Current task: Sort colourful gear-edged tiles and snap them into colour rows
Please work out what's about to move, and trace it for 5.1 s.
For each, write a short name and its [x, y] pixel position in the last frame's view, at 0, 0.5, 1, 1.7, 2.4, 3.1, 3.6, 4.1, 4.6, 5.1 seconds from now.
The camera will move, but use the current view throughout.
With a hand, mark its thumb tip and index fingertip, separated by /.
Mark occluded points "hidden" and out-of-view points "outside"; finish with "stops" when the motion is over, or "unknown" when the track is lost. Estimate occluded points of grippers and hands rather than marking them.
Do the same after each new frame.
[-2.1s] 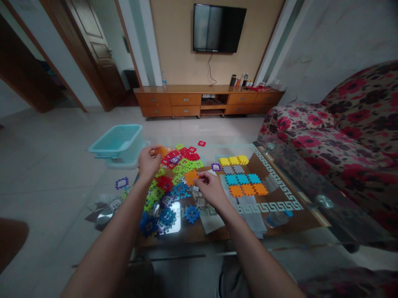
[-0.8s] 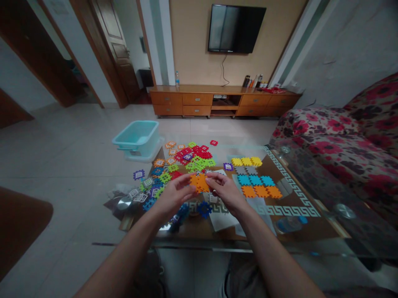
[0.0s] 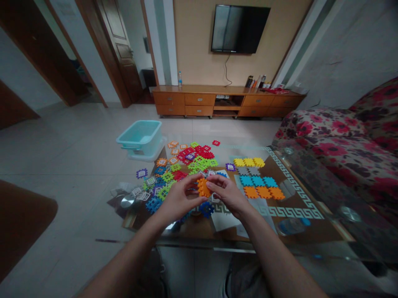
left hand: [207, 199]/[205, 177] [201, 199]/[204, 180] [202, 201]/[205, 181] [201, 194]/[208, 183] [197, 188]/[202, 180] [197, 189]/[199, 186] [200, 188]/[196, 185] [205, 196]/[201, 194] [205, 199]/[201, 195] [201, 196]/[201, 186]
right hand: [206, 183]/[207, 181] [200, 193]/[200, 186] [201, 195]/[201, 186] [206, 186]/[208, 179] [209, 179]/[204, 182] [206, 185]/[203, 178] [206, 183]/[206, 179] [208, 186]/[203, 180] [207, 187]/[207, 182] [203, 190]/[202, 183]

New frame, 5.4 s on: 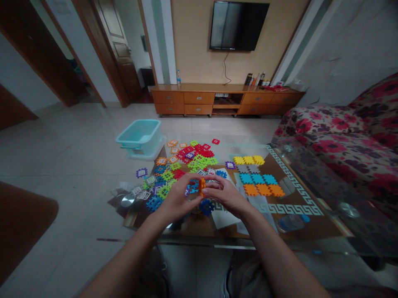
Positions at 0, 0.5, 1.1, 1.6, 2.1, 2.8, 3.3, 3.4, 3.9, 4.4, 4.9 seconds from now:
orange gear-edged tile: [203, 185] [203, 186] [203, 186] [202, 185] [196, 177] stops
orange gear-edged tile: [201, 185] [202, 186] [202, 186] [201, 185] [195, 177] stops
left hand: [202, 195]/[203, 180] [202, 195]/[202, 180] [203, 198]/[203, 179] [201, 197]/[202, 180] [194, 180]/[186, 169] [195, 180]/[189, 170] stops

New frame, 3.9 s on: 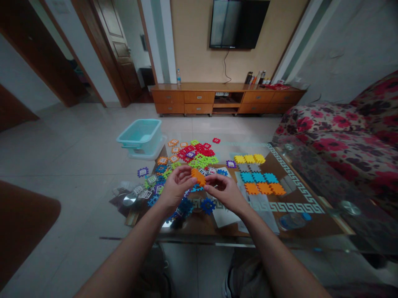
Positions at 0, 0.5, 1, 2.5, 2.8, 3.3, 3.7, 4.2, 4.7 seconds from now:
orange gear-edged tile: [198, 176] [198, 177] [199, 176] [200, 188] [199, 186] [195, 178] stops
orange gear-edged tile: [198, 177] [198, 177] [198, 177] [199, 189] [198, 187] [195, 179] stops
left hand: [197, 179]/[190, 170] [197, 179]/[190, 170] [197, 180]/[190, 170] [198, 185]/[196, 192] [197, 182]/[197, 189] [194, 179]/[195, 184] [196, 180]/[196, 186] stops
right hand: [203, 187]/[204, 182] [203, 188]/[204, 182] [203, 188]/[204, 183] [210, 195]/[206, 188] [209, 193]/[206, 183] [199, 190]/[203, 185] [200, 189]/[204, 183] stops

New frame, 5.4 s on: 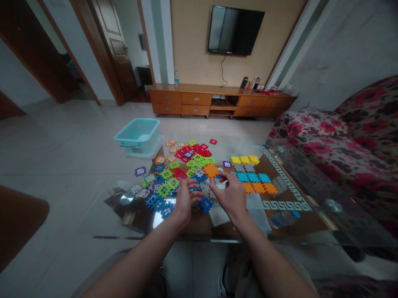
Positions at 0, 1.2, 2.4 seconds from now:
orange gear-edged tile: [211, 171] [287, 188] [282, 188]
orange gear-edged tile: [211, 171] [287, 189] [282, 189]
left hand: [188, 179]/[196, 180] [198, 181]/[201, 184] [199, 181]/[203, 186]
right hand: [214, 179]/[219, 175] [283, 194]/[291, 198] [281, 193]/[288, 196]

